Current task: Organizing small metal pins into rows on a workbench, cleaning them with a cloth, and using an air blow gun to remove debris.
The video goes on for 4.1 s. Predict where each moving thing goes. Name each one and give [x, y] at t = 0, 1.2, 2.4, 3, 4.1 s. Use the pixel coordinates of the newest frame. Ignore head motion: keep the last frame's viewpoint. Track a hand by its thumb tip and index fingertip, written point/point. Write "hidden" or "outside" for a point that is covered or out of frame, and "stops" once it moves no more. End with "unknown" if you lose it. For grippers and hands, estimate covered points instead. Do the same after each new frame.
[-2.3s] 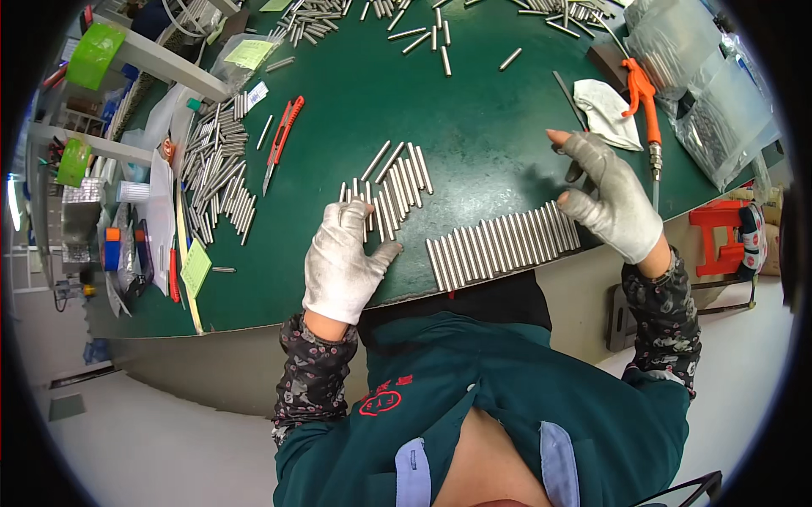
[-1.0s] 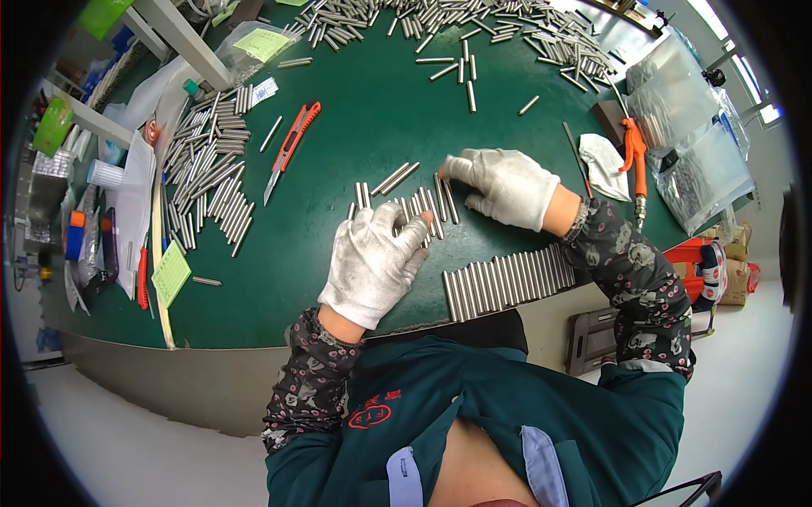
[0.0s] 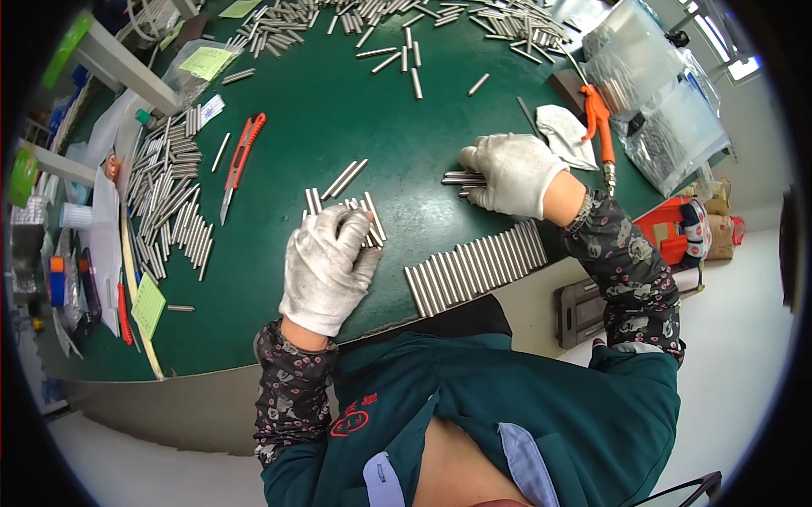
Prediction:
long row of metal pins: [477, 269] [479, 262] [485, 259] [430, 280] [453, 274]
small bunch of metal pins: [462, 181] [544, 232] hidden hidden hidden
left hand: [364, 255]/[367, 215] [370, 253]/[367, 197] [431, 319]/[458, 252] [395, 336]/[395, 275] [455, 304]/[486, 226]
right hand: [476, 189]/[477, 172] [545, 262]/[546, 205] [530, 266]/[537, 205] [479, 294]/[487, 225] [493, 287]/[484, 230]

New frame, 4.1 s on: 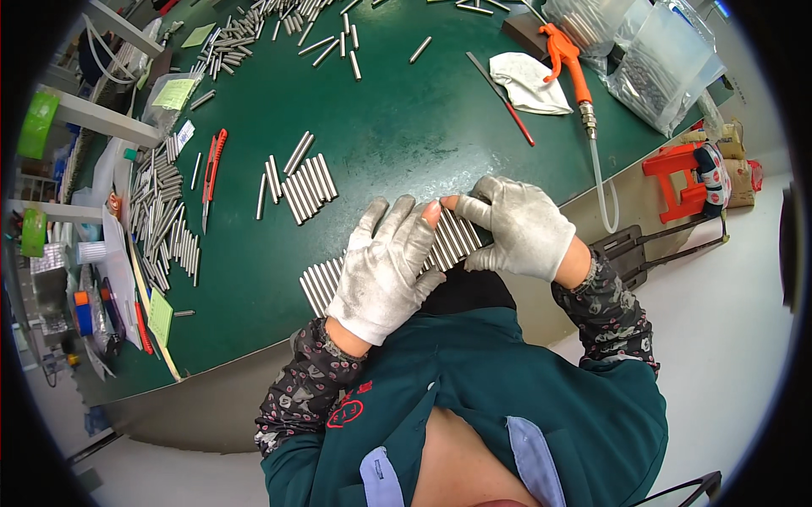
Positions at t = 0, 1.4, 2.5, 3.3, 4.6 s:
long row of metal pins: [419, 250] [406, 252] [405, 252] [398, 259] [398, 259]
small bunch of metal pins: [325, 176] [325, 176] [325, 176] [330, 176] [424, 143]
left hand: [433, 281]/[438, 194] [400, 300]/[381, 212] [393, 304]/[354, 231] [341, 256]/[297, 208] [329, 261]/[284, 211]
right hand: [470, 258]/[450, 199] [415, 255]/[420, 196] [481, 216]/[476, 188] [351, 181]/[341, 176] [446, 149]/[442, 143]

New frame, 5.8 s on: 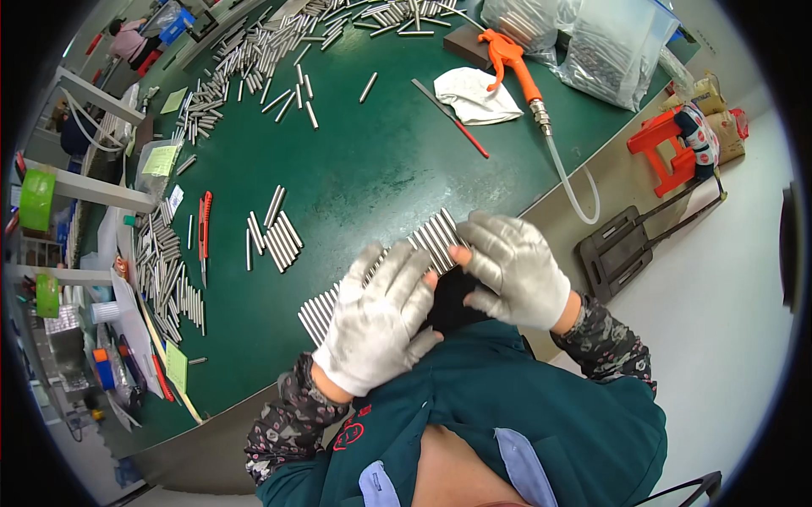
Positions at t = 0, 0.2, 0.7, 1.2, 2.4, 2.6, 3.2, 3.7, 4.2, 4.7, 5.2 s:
white cleaning cloth: [476, 96] [476, 96] [476, 96] [476, 96] [476, 96] [476, 96] [476, 96] [476, 96] [460, 74] [375, 295] [345, 291]
long row of metal pins: [383, 267] [380, 276] [388, 275] [390, 272] [389, 277] [387, 277] [385, 279] [400, 272] [402, 268] [399, 270] [377, 289]
left hand: [434, 338]/[432, 272] [442, 346]/[435, 291] [460, 334]/[462, 278] [453, 330]/[442, 290] [442, 334]/[437, 317] [422, 336]/[420, 335] [369, 353]/[342, 323] [397, 347]/[371, 308] [398, 342]/[374, 304] [389, 344]/[371, 315] [368, 356]/[354, 340]
right hand: [468, 298]/[454, 248] [461, 314]/[442, 261] [481, 291]/[469, 243] [479, 287]/[469, 237] [486, 282]/[468, 245] [488, 280]/[468, 244] [489, 277]/[468, 242] [490, 216]/[479, 176] [459, 67]/[458, 63] [384, 303]/[375, 281] [331, 279]/[314, 272]

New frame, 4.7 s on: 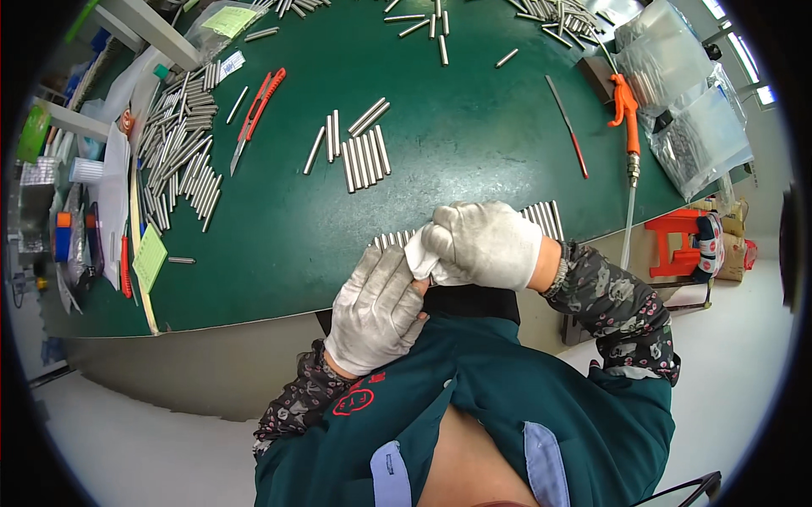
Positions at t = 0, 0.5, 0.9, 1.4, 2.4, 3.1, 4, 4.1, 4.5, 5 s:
white cleaning cloth: [428, 256] [412, 240] [383, 250] [430, 174] [388, 252] [447, 202] [382, 225] [374, 238] [462, 196] [486, 189]
long row of metal pins: [469, 241] [452, 251] [460, 249] [455, 249] [472, 243] [454, 246] [456, 245] [456, 247] [449, 243] [450, 243]
left hand: [426, 311]/[422, 275] [407, 318]/[405, 297] [393, 315]/[389, 305] [403, 307]/[398, 301] [413, 306]/[407, 310] [436, 320]/[443, 291] [425, 306]/[432, 292] [424, 306]/[432, 291] [426, 310]/[434, 293] [466, 308]/[477, 293]
right hand: [436, 268]/[438, 242] [407, 222]/[390, 207] [389, 236]/[372, 219] [421, 149]/[400, 137] [394, 253]/[373, 223] [438, 200]/[435, 171] [383, 242]/[382, 216] [382, 245]/[380, 220] [464, 195]/[469, 173] [489, 193]/[492, 168]

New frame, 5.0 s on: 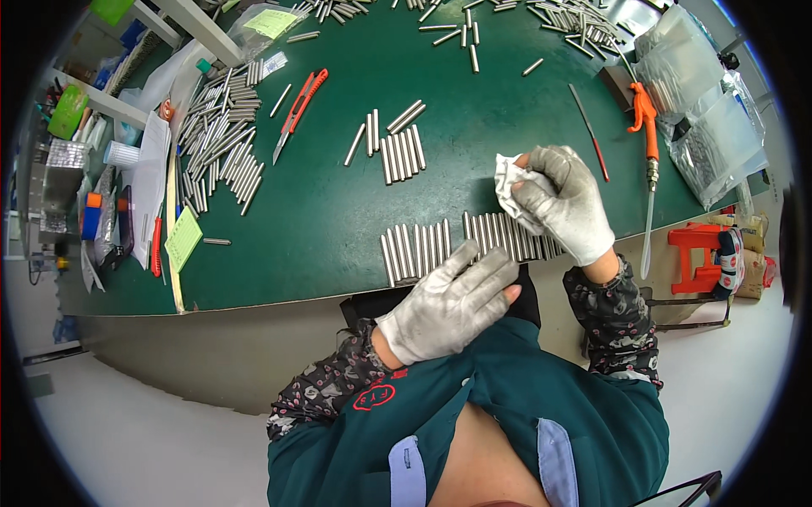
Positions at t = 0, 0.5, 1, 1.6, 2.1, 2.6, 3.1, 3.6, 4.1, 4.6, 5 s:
white cleaning cloth: [513, 188] [479, 218] [454, 212] [575, 189] [494, 234] [557, 174] [600, 192] [524, 140] [558, 147] stops
left hand: [490, 304]/[501, 288] [487, 308]/[501, 287] [481, 312]/[502, 286] [520, 320]/[552, 271] [504, 323]/[544, 285] [503, 332]/[544, 287] [521, 319]/[559, 276] [517, 323]/[565, 276] [469, 276]/[536, 207] [480, 289]/[524, 206] [420, 286]/[459, 188]
right hand: [515, 191]/[518, 169] [489, 227]/[487, 204] [461, 216]/[464, 198] [575, 187]/[583, 171] [499, 233]/[500, 215] [556, 185]/[564, 168] [597, 193]/[604, 179] [533, 152]/[534, 129] [653, 173]/[662, 168] [633, 139]/[643, 144] [654, 149]/[651, 145]

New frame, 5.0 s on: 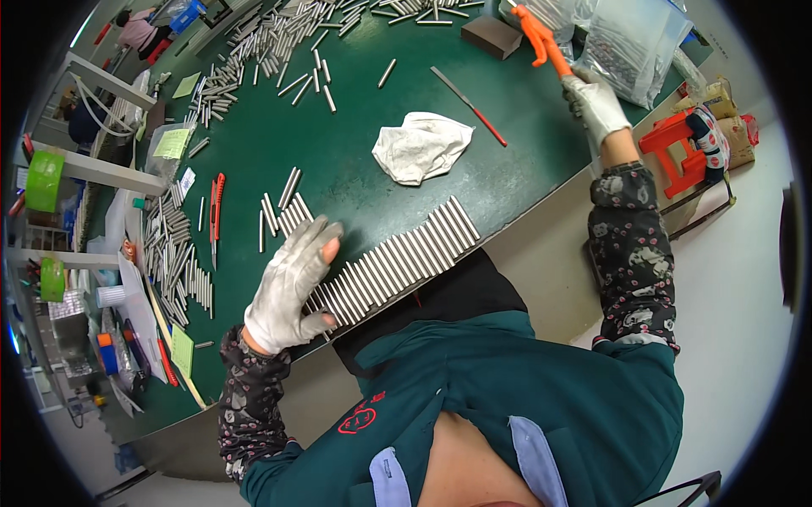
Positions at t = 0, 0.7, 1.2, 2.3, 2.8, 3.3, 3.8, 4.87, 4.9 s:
orange air blow gun: [539, 34] [583, 261] [532, 361] [525, 317] [519, 335] [540, 328] [526, 334] [519, 341] [516, 343]
long row of metal pins: [395, 267] [404, 263] [410, 266] [417, 270] stops
left hand: [346, 332]/[343, 236] [415, 283]/[427, 192] [433, 273]/[465, 201] [439, 247]/[466, 211] [435, 242]/[469, 210] stops
right hand: [558, 77]/[556, 73] [565, 302]/[555, 259] [532, 384]/[531, 372] [515, 326]/[516, 307] [513, 352]/[507, 330] [525, 341]/[532, 324] [520, 341]/[527, 326] [510, 347]/[515, 333] [509, 347]/[515, 333]

